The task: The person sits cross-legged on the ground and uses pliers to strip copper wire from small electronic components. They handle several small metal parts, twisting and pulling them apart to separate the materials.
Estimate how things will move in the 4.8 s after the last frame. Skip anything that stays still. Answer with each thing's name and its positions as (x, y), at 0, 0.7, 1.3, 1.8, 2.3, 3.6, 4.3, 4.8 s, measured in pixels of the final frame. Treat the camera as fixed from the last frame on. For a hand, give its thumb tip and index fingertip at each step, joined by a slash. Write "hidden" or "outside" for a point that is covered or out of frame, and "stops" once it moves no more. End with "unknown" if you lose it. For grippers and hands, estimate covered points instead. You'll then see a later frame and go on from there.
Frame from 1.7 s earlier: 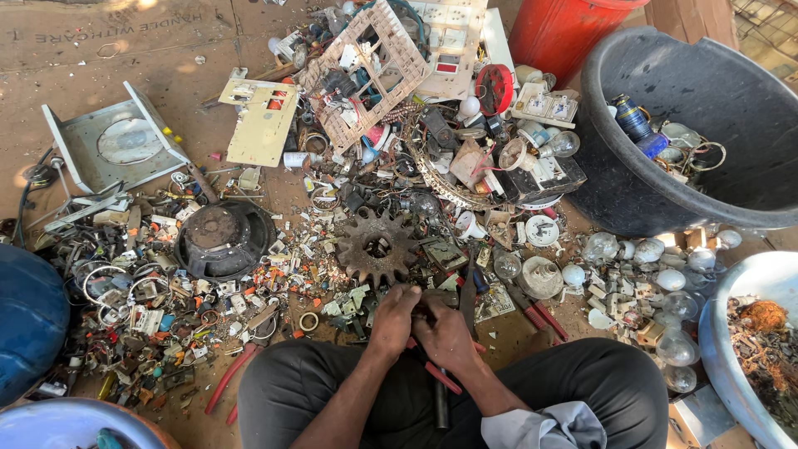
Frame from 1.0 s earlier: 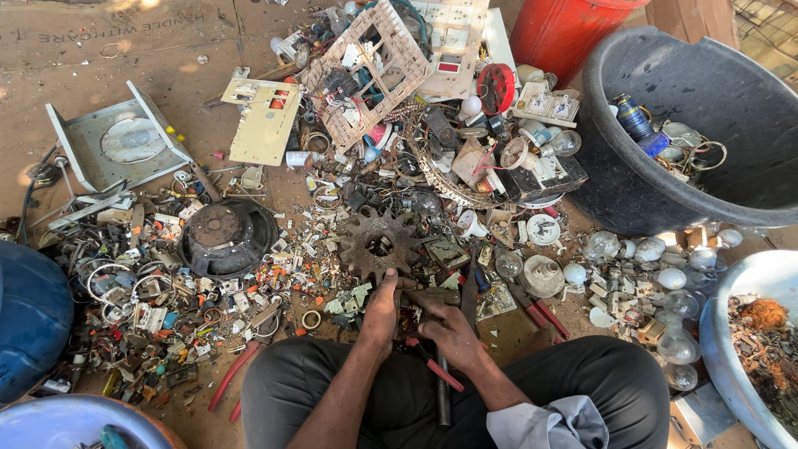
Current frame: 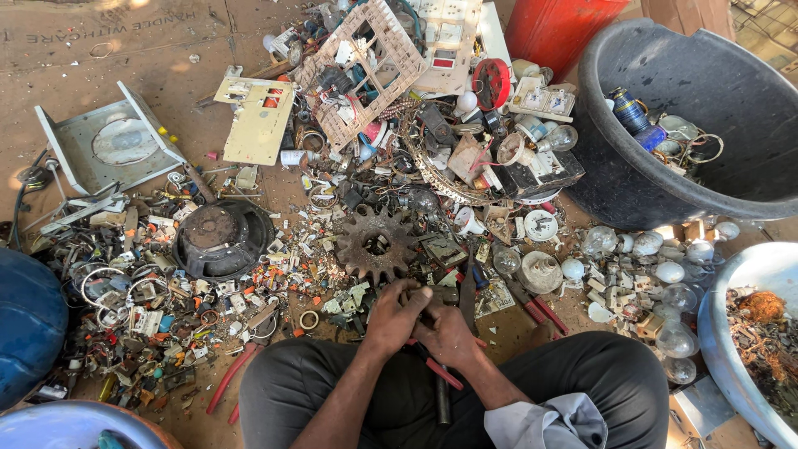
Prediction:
small square metal transformer frame: (423, 312) (412, 309) (410, 316) (424, 312) (388, 305) (326, 287) (336, 284) (321, 287)
left hand: (427, 289)/(413, 285) (368, 269)/(405, 272) (400, 280)/(417, 290) (414, 288)/(423, 295) (367, 269)/(397, 291) (304, 262)/(315, 260) (317, 259)/(332, 248) (300, 265)/(320, 248)
right hand: (413, 325)/(413, 314) (421, 312)/(409, 293) (412, 316)/(405, 312) (419, 311)/(413, 295) (415, 324)/(399, 307) (412, 340)/(412, 332) (432, 336)/(434, 333) (375, 345)/(380, 343)

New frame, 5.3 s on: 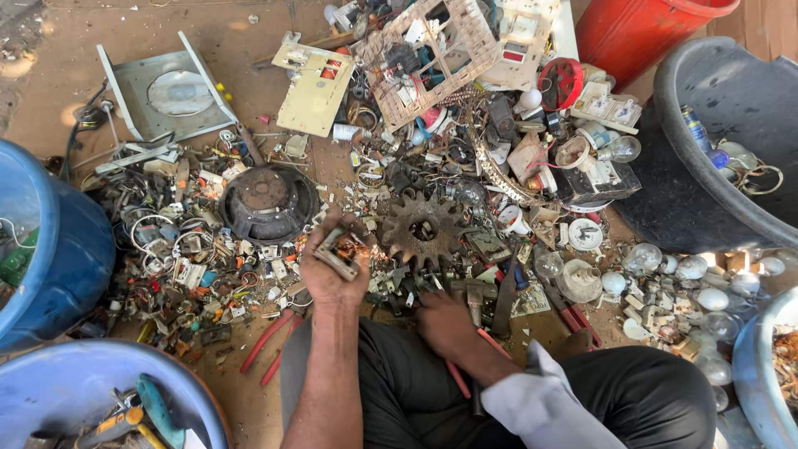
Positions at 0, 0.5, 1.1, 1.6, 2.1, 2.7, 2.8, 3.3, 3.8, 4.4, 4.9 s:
small square metal transformer frame: (339, 253) (369, 256) (389, 263) (398, 267) (396, 275) (410, 284) (412, 285) (400, 279) (400, 276) (406, 276) (391, 261)
bundle of copper wire: (347, 248) (374, 252) (399, 264) (407, 265) (406, 272) (423, 280) (426, 281) (411, 271) (410, 270) (417, 268) (395, 259)
wooden-handled blade tool: hidden (444, 314) (424, 304) (422, 307) (420, 306) (433, 314) (433, 314) (417, 303) (416, 304) (421, 305) (428, 319)
left hand: (317, 225)/(333, 210) (354, 229)/(372, 217) (386, 237)/(405, 225) (393, 241)/(411, 238) (385, 242)/(395, 245) (412, 257)/(429, 263) (415, 258)/(430, 266) (391, 247)/(401, 249) (385, 250)/(394, 249) (391, 251)/(404, 249) (369, 233)/(394, 228)
right hand: (421, 324)/(420, 318) (451, 309)/(445, 306) (433, 331)/(430, 293) (425, 331)/(427, 301) (423, 322)/(420, 294) (453, 338)/(441, 309) (451, 338)/(443, 308) (427, 329)/(428, 297) (422, 325)/(423, 295) (433, 332)/(431, 300) (441, 340)/(443, 320)

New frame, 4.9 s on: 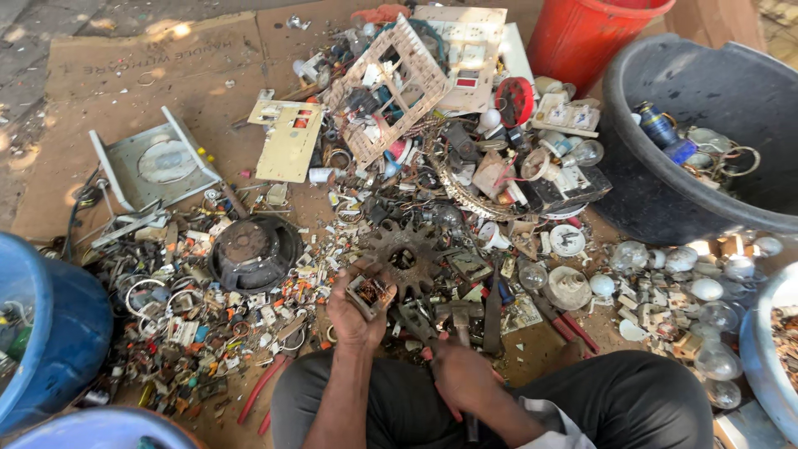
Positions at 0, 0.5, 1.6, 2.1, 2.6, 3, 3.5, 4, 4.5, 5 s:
small square metal transformer frame: (367, 294) (362, 292) (356, 300) (386, 308) (384, 307) (401, 310) (394, 309) (389, 308) (386, 303) (382, 309)
bundle of copper wire: (370, 292) (366, 288) (367, 300) (379, 300) (391, 300) (404, 303) (398, 299) (405, 293) (398, 291) (407, 295)
pliers with red and black handles: (435, 345) (439, 349) (416, 334) (434, 331) (444, 323) (448, 328) (432, 334) (441, 331) (464, 326) (462, 355)
left hand: (342, 271)/(367, 262) (330, 264)/(367, 260) (331, 264)/(355, 273) (377, 279)/(380, 279) (371, 278)/(385, 284) (392, 286)/(394, 283) (382, 282)/(391, 279) (374, 284)/(389, 276) (367, 277)/(385, 273) (378, 278)/(398, 273)
right hand: (430, 368)/(430, 347) (459, 362)/(468, 355) (449, 376)/(432, 324) (452, 381)/(444, 319) (468, 362)/(455, 312) (466, 363)/(460, 320) (451, 370)/(446, 349) (451, 374)/(448, 342) (480, 370)/(472, 324) (448, 337)/(461, 319)

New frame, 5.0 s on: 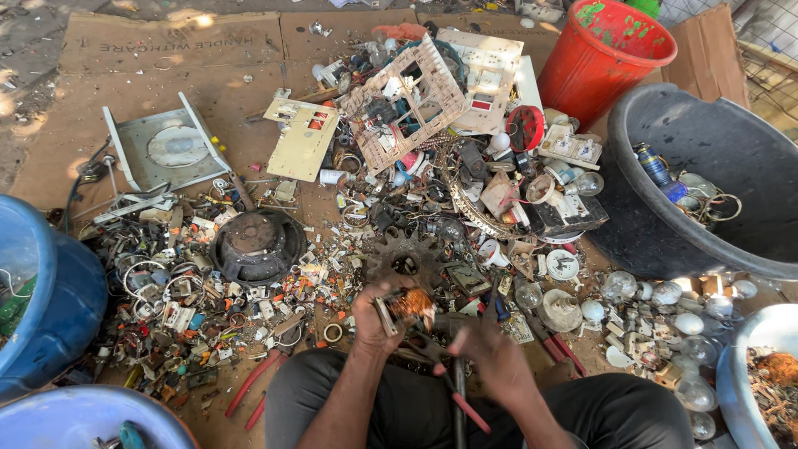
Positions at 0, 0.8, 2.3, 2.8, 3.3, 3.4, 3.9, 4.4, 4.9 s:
small square metal transformer frame: (388, 314) (416, 345) (414, 333) (340, 299) (190, 286) stops
bundle of copper wire: (413, 303) hidden (455, 338) (468, 333) (457, 334) (457, 337) (451, 341) (468, 367) (482, 357)
left hand: (386, 283)/(406, 281) (429, 321)/(434, 317) (420, 308)/(424, 309) (334, 286)/(343, 271) (353, 333)/(359, 304) (416, 339)/(417, 310) (458, 334)/(440, 301) (472, 360)/(463, 330) (522, 377)/(483, 333)
right hand: (449, 347)/(461, 331) (428, 343)/(420, 337) (463, 318)/(458, 317) (473, 312)/(469, 310) (465, 319)/(455, 307) (467, 326)/(458, 311) (477, 331)/(469, 330) (482, 342)/(473, 336) (507, 331)/(488, 348)

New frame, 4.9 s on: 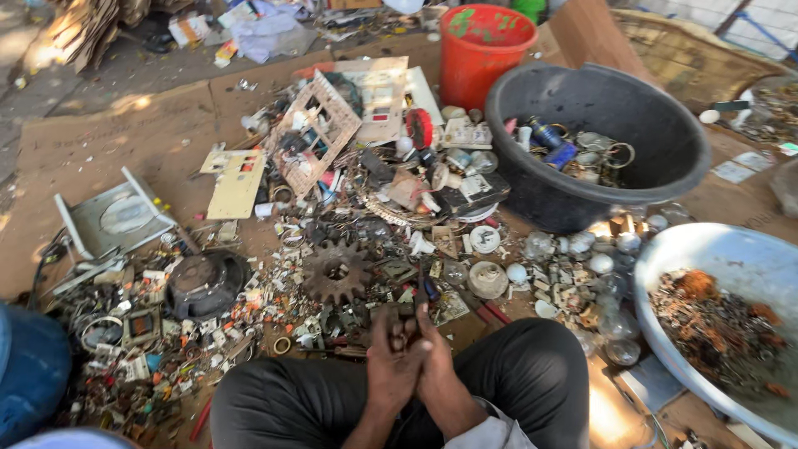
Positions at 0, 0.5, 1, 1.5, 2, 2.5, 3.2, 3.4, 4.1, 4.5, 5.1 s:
bundle of copper wire: (404, 334) (496, 239) (581, 150) (566, 163) hidden hidden hidden hidden hidden hidden hidden
square metal part with white plastic face: (397, 269) (397, 269) (397, 269) (397, 269) (386, 267) (351, 298) (321, 296) (271, 296) (243, 314) (228, 319) (234, 315)
left hand: (430, 341)/(396, 311) (333, 304)/(348, 311) (344, 305)/(352, 312) (347, 301)/(352, 303) (353, 293)/(364, 301) (343, 294)/(356, 288) (327, 303)/(331, 288) (249, 299)/(259, 295) (204, 308)/(223, 300) (187, 309)/(213, 300) (203, 304)/(221, 294)
right hand: (423, 306)/(408, 326) (465, 272)/(456, 287) (650, 140)/(594, 134) (419, 271)/(436, 241) (385, 288)/(386, 262) (342, 303)/(346, 285) (336, 292)/(329, 278) (288, 301)/(295, 288) (270, 294)/(272, 284) (255, 289)/(254, 303) (251, 298)/(257, 301)

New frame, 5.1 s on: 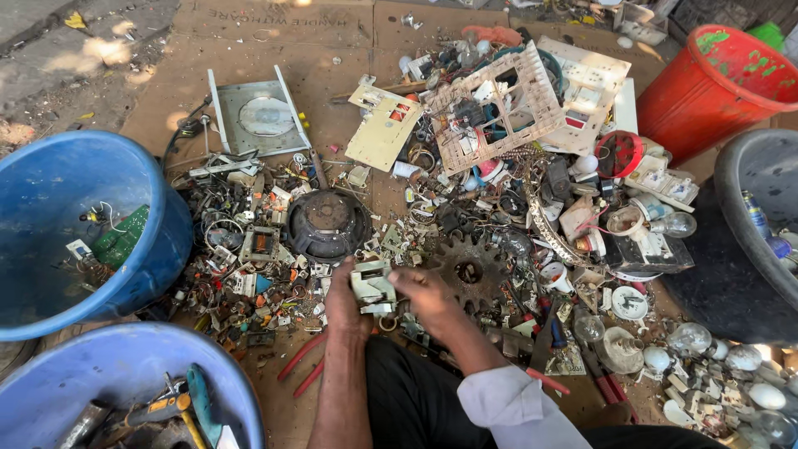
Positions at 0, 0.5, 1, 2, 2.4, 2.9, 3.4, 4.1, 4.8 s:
square metal part with white plastic face: (373, 286) (405, 291) (414, 291) (483, 279) (437, 296) (418, 297) (406, 290) (439, 292) (432, 298)
left hand: (346, 261)/(363, 257) (398, 283)/(394, 275) (392, 287)/(389, 270) (380, 274)/(378, 270) (425, 275)/(416, 274) (407, 279)/(406, 268) (392, 268)/(385, 262) (395, 280)/(393, 275) (423, 289)/(420, 283)
right hand: (395, 276)/(392, 276) (421, 293)/(421, 293) (435, 298)/(437, 291) (494, 291)/(496, 280) (440, 306)/(452, 295) (433, 300)/(440, 303) (418, 294)/(419, 284) (458, 277)/(441, 295) (434, 302)/(433, 292)

